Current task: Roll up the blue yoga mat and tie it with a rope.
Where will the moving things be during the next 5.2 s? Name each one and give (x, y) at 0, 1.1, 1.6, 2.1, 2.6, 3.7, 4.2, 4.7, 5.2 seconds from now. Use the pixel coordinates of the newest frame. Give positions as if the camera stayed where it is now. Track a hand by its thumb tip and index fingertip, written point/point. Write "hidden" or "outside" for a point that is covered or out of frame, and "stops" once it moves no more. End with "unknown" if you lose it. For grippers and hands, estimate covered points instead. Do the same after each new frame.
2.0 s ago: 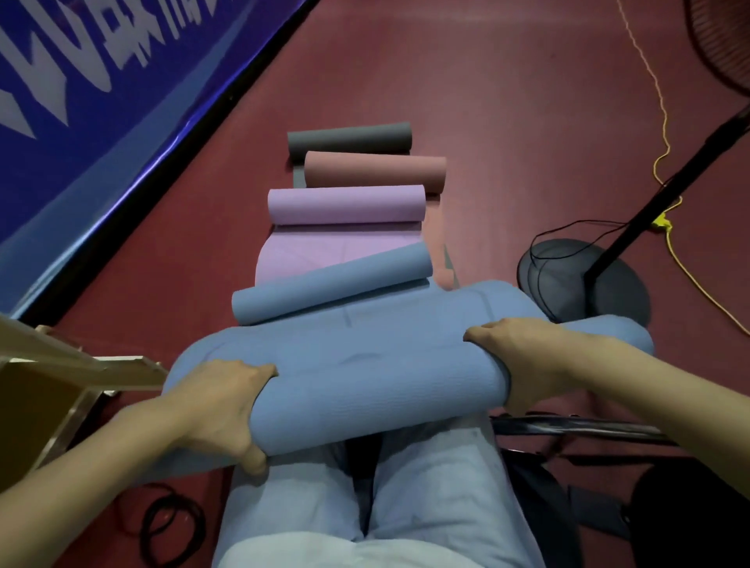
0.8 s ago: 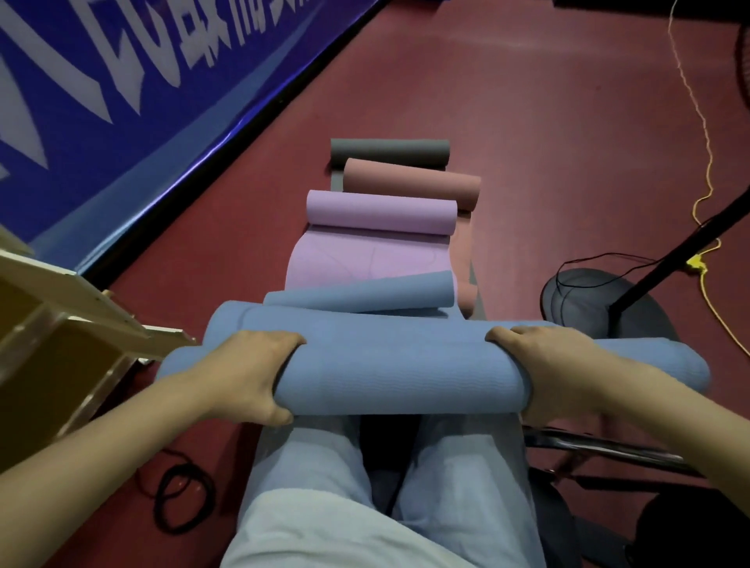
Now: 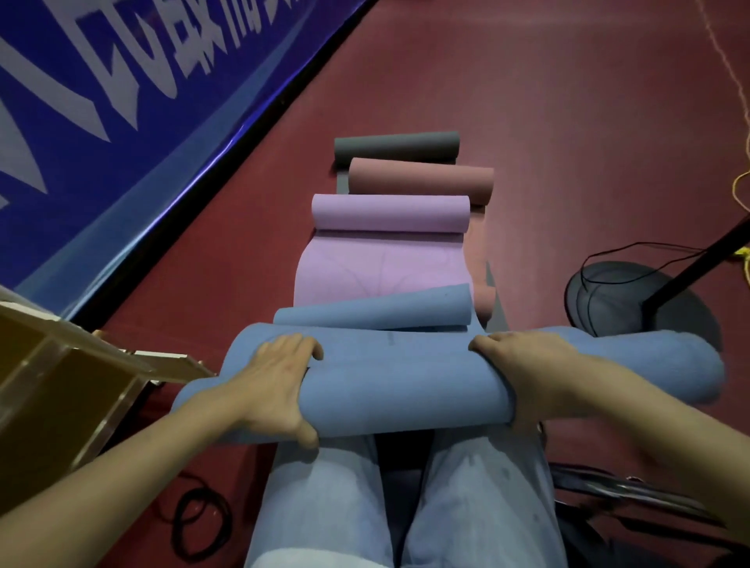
blue yoga mat: (428, 386) (426, 374) (413, 419) (419, 403) (406, 385) (407, 375) (410, 361) (413, 352) (411, 343)
left hand: (317, 444)/(320, 365) (331, 433)/(317, 365) (310, 484)/(308, 411) (320, 449)/(331, 371) (341, 466)/(329, 366) (338, 419)/(334, 353) (347, 425)/(341, 316) (359, 404)/(349, 325) (350, 385)/(332, 333)
right hand: (515, 427)/(484, 368) (510, 426)/(478, 354) (497, 485)/(459, 389) (465, 463)/(442, 387) (449, 436)/(429, 362) (444, 416)/(424, 350) (446, 407)/(430, 344) (440, 391)/(422, 328) (434, 388)/(419, 323)

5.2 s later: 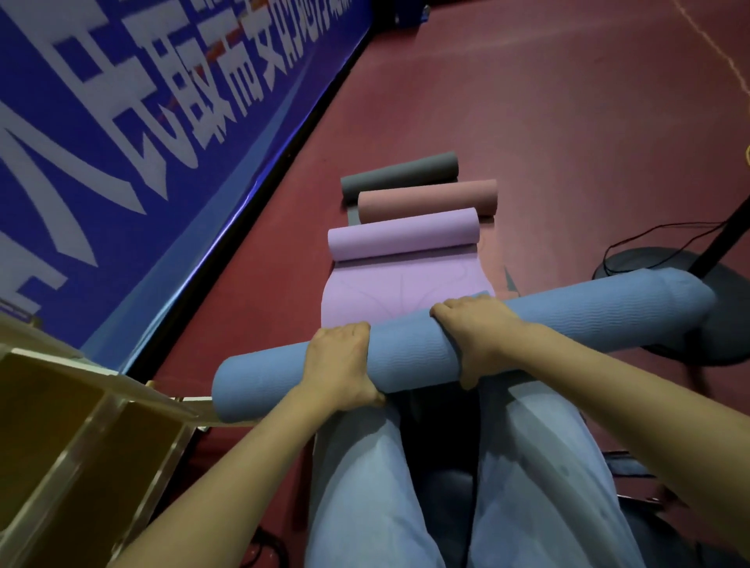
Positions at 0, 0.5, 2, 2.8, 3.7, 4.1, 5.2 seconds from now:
blue yoga mat: (439, 348) (438, 345) (457, 402) (449, 387) (443, 371) (444, 364) (439, 379)
left hand: (387, 396)/(363, 348) (386, 395)/(366, 341) (399, 439)/(397, 375) (413, 460)/(393, 362) (412, 430)/(396, 351) (411, 420)/(400, 338) (414, 427)/(397, 349)
right hand: (468, 388)/(444, 328) (464, 381)/(449, 324) (496, 450)/(450, 371) (479, 436)/(451, 366) (459, 415)/(432, 344) (421, 392)/(426, 327) (413, 346)/(437, 344)

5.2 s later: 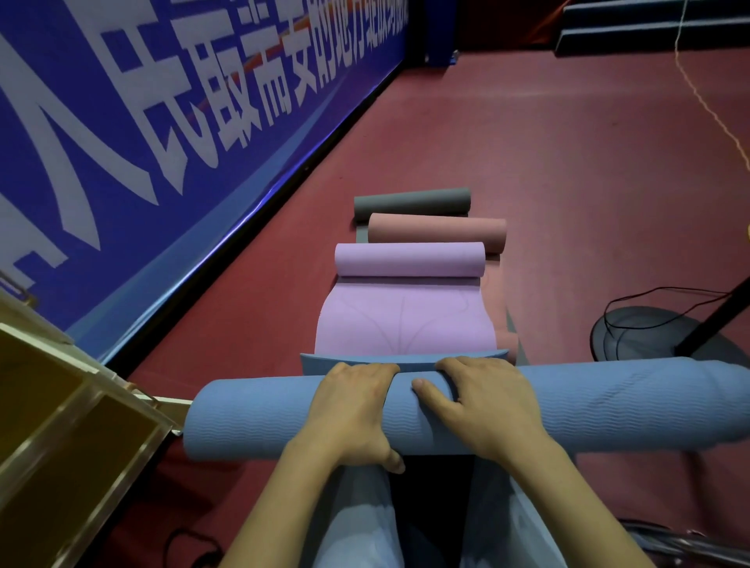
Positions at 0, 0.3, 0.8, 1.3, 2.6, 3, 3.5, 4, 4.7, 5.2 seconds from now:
blue yoga mat: (439, 416) (444, 423) (432, 419) (434, 398) (462, 452) (460, 429) (454, 418) (452, 408) (456, 401) (451, 408)
left hand: (408, 464)/(398, 378) (408, 471)/(399, 391) (409, 463)/(393, 408) (417, 423)/(397, 357) (437, 503)/(418, 442) (426, 455)/(430, 426) (429, 420)/(439, 368) (395, 410)/(380, 371) (388, 459)/(383, 356) (389, 464)/(382, 359)
right hand: (418, 378)/(440, 379) (418, 377)/(444, 378) (420, 363)/(453, 388) (419, 345)/(453, 366) (469, 389)/(504, 402) (458, 363)/(496, 374) (451, 369)/(480, 387) (444, 356)/(476, 376) (442, 341)/(483, 377) (445, 349)/(482, 377)

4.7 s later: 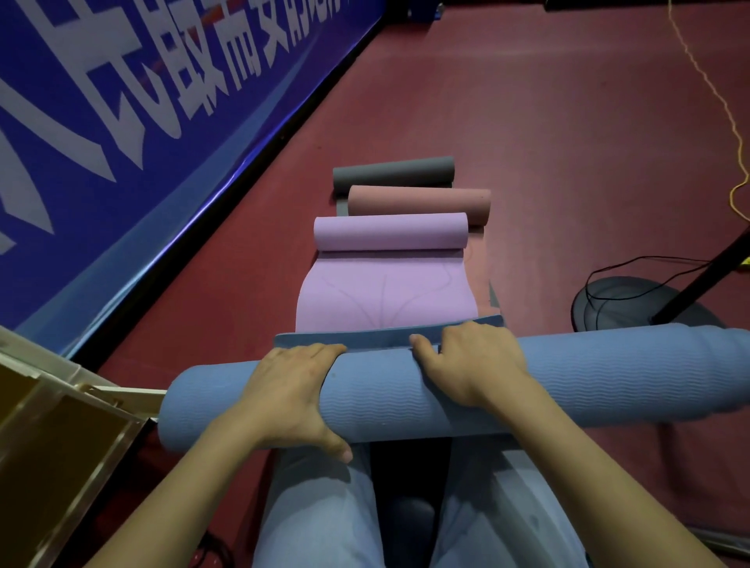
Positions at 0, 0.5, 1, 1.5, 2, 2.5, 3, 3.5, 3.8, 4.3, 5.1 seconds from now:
blue yoga mat: (428, 392) (423, 400) (426, 399) (431, 422) (425, 394) (424, 385) (432, 396) (431, 434) (435, 412) (432, 388) (436, 392)
left hand: (356, 457)/(353, 346) (357, 462)/(351, 349) (356, 463)/(354, 356) (356, 486)/(347, 413) (346, 419)/(377, 329) (353, 438)/(350, 368) (356, 458)/(338, 381) (358, 503)/(349, 428) (355, 455)/(374, 394) (359, 381)/(343, 353) (359, 460)/(333, 382)
right hand: (414, 329)/(457, 365) (416, 338)/(456, 366) (418, 333)/(460, 368) (431, 355)/(467, 382) (435, 348)/(466, 374) (421, 324)/(458, 356) (426, 332)/(462, 366) (434, 369)/(470, 397) (442, 347)/(479, 381) (443, 336)/(468, 365) (446, 329)/(476, 364)

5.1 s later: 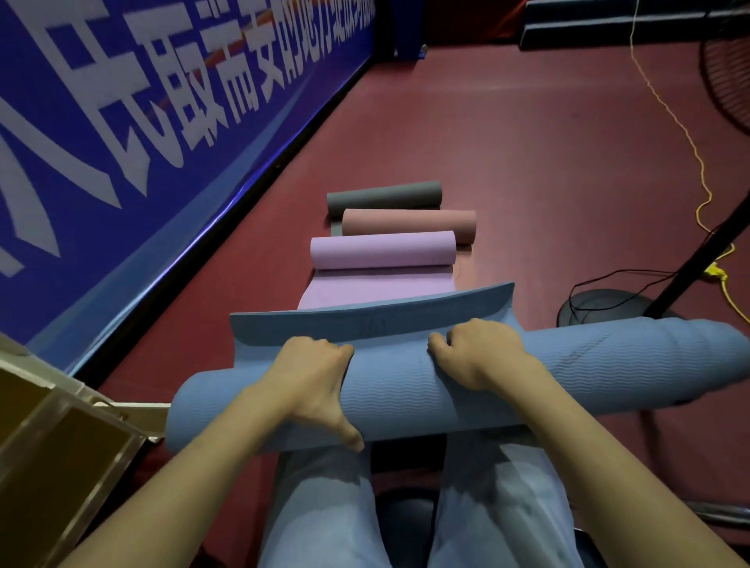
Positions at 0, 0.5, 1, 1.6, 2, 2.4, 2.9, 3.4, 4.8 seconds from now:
blue yoga mat: (428, 384) (436, 411) (433, 394) (431, 382) (422, 384) (418, 385) (429, 409) (425, 390) (430, 384)
left hand: (361, 446)/(335, 378) (366, 463)/(353, 411) (358, 419)/(375, 356) (358, 389)/(363, 347) (352, 401)/(359, 359) (360, 454)/(350, 359) (362, 469)/(351, 407) (351, 396)/(353, 357) (365, 426)/(382, 375)
right hand: (435, 328)/(463, 359) (436, 348)/(462, 366) (440, 328)/(467, 348) (428, 320)/(461, 351) (426, 321)/(459, 352) (424, 321)/(456, 351) (432, 343)/(461, 363) (441, 332)/(448, 343) (419, 418)/(408, 431)

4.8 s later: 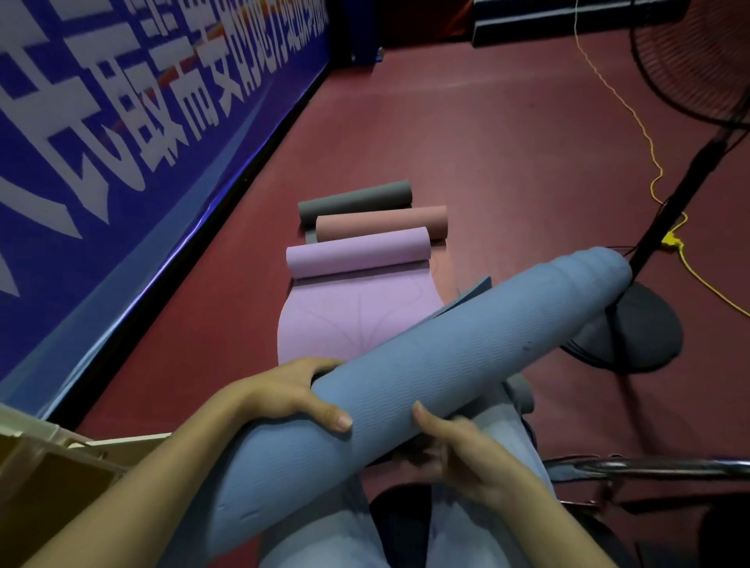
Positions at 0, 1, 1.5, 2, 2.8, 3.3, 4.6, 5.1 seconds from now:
blue yoga mat: (410, 381) (316, 304) (220, 406) (230, 452) (227, 450) (241, 450) (105, 468) hidden
left hand: (350, 431)/(364, 378) (332, 391)/(305, 343) (256, 470)/(201, 407) (260, 467)/(202, 412) (257, 463)/(180, 408) (258, 457)/(197, 403) unknown
right hand: (401, 415)/(394, 429) (345, 413)/(342, 343) (227, 439)/(239, 298) (116, 426)/(135, 355) (143, 438)/(135, 363) (182, 459)/(177, 417) (77, 498)/(87, 414) unknown

